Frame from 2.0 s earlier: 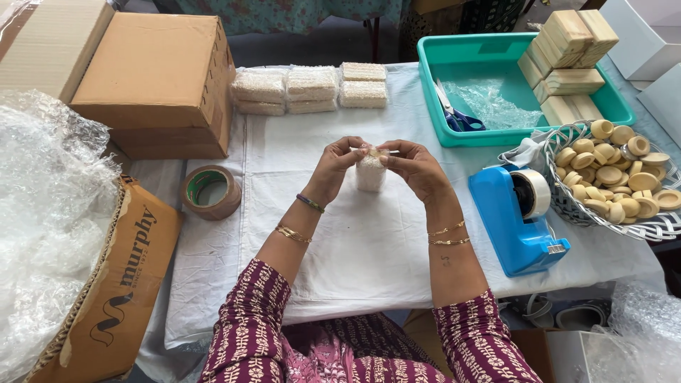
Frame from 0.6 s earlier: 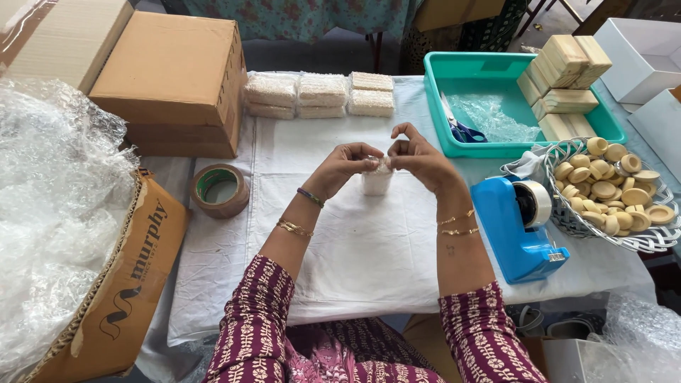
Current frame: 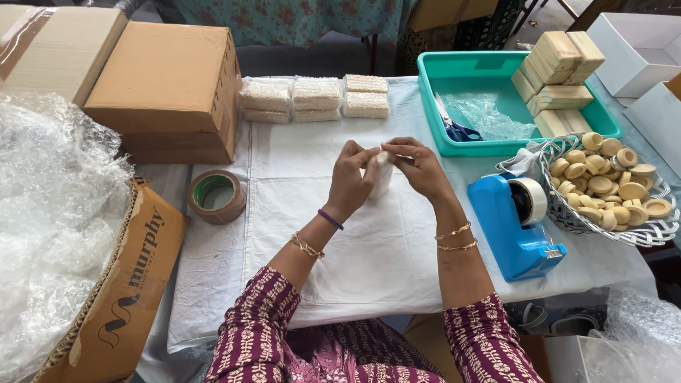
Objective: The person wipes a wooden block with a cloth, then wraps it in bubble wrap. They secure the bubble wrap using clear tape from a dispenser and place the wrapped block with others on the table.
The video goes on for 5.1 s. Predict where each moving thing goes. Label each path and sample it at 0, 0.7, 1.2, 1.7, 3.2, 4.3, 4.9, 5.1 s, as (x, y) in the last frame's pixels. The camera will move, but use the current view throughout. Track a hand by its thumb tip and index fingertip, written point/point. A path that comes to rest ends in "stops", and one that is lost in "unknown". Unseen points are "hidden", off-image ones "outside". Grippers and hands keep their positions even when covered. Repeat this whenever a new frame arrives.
left hand: (378, 159)/(381, 152) (381, 168)/(380, 155) (388, 174)/(388, 157) (394, 170)/(388, 157) (399, 182)/(391, 144) (401, 188)/(386, 159) (401, 183)/(379, 158) (400, 182)/(378, 157)
right hand: (389, 158)/(381, 147) (394, 160)/(392, 156) (392, 160)/(391, 157) (393, 163)/(390, 154) (393, 169)/(389, 163) (568, 235)/(561, 241) (581, 236)/(576, 240) (587, 252)/(582, 259)

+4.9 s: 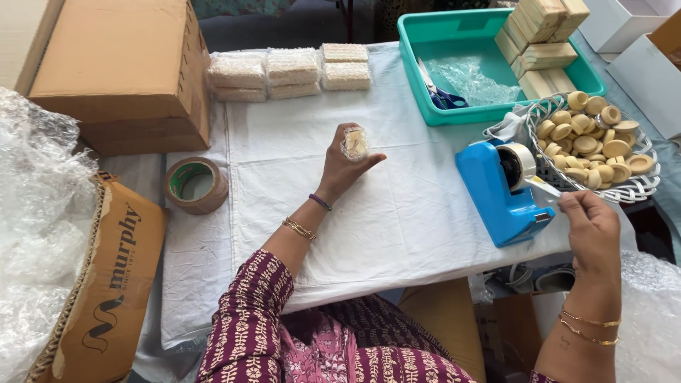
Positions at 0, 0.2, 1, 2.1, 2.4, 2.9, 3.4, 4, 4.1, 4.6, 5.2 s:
bubble-wrapped wooden block: (354, 144) (353, 143) (365, 146) (381, 159) stops
strip of clear tape: (543, 187) (543, 199) (479, 195) (399, 161) (403, 151) (405, 152) (399, 154) (407, 149) (410, 144) (399, 149) (396, 151)
left hand: (385, 156)/(361, 132) (383, 155)/(359, 131) (373, 159)/(354, 118) (393, 156)/(391, 150) (395, 159)/(392, 150) (398, 158)/(392, 149) (395, 159)/(394, 140) (398, 157)/(395, 147) (398, 157)/(395, 147) (398, 158)/(394, 148) (399, 159)/(397, 139)
right hand: (559, 197)/(555, 202) (564, 212)/(560, 219) (467, 209)/(480, 189) (410, 167)/(405, 167) (413, 141)/(417, 154) (419, 144)/(417, 152) (406, 146)/(405, 153) (413, 144)/(415, 144) (407, 136)/(408, 137) (403, 140)/(420, 106) (401, 147)/(413, 117)

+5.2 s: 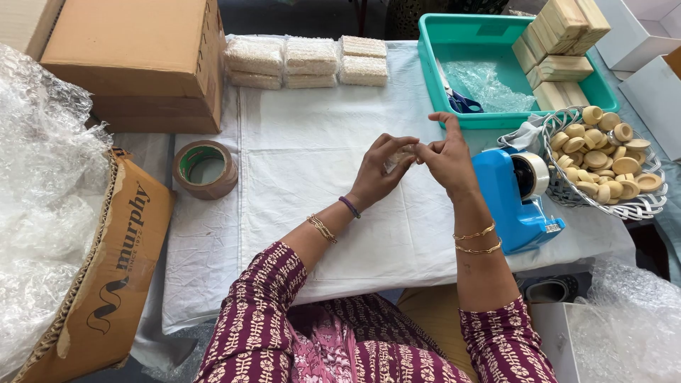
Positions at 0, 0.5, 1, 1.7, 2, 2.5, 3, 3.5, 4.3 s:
left hand: (415, 158)/(414, 138) (412, 160)/(412, 140) (411, 165)/(409, 141) (385, 143)/(399, 139) (385, 144)/(395, 143) (394, 165)/(400, 128) (400, 167)/(403, 144) (401, 162)/(396, 132) (390, 151)/(390, 148)
right hand: (416, 146)/(430, 117) (415, 158)/(432, 139) (405, 166)/(428, 163) (388, 178)/(399, 166) (402, 167)/(399, 168) (407, 159)/(406, 152) (409, 161)/(405, 148) (414, 153)/(408, 146) (412, 149)/(411, 140)

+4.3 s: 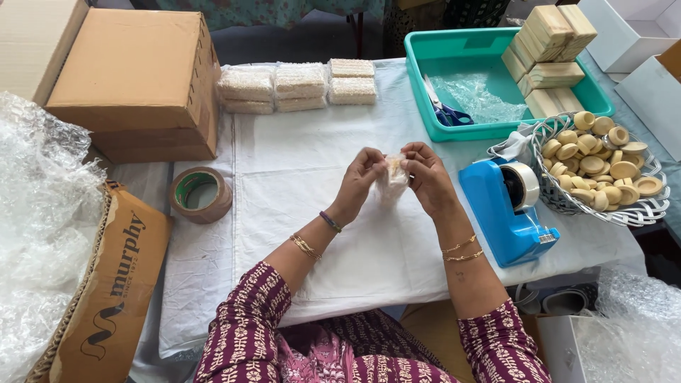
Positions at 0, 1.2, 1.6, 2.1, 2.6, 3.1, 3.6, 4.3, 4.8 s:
strip of clear tape: hidden hidden hidden (529, 211) (546, 240) (466, 212) (406, 163) hidden hidden
left hand: (383, 164)/(384, 160) (394, 187)/(393, 167) (399, 196)/(398, 171) (405, 195)/(400, 171) (406, 194)/(401, 170) (400, 191)/(400, 170) (402, 193)/(403, 172) (399, 188)/(388, 158) (398, 185)/(387, 150)
right hand: (405, 161)/(404, 151) (392, 191)/(393, 170) (406, 198)/(408, 180) (540, 217)/(543, 216) (552, 245)/(551, 246) (468, 210)/(469, 207) (407, 162)/(417, 158) (410, 176)/(415, 183) (401, 178)/(400, 152)

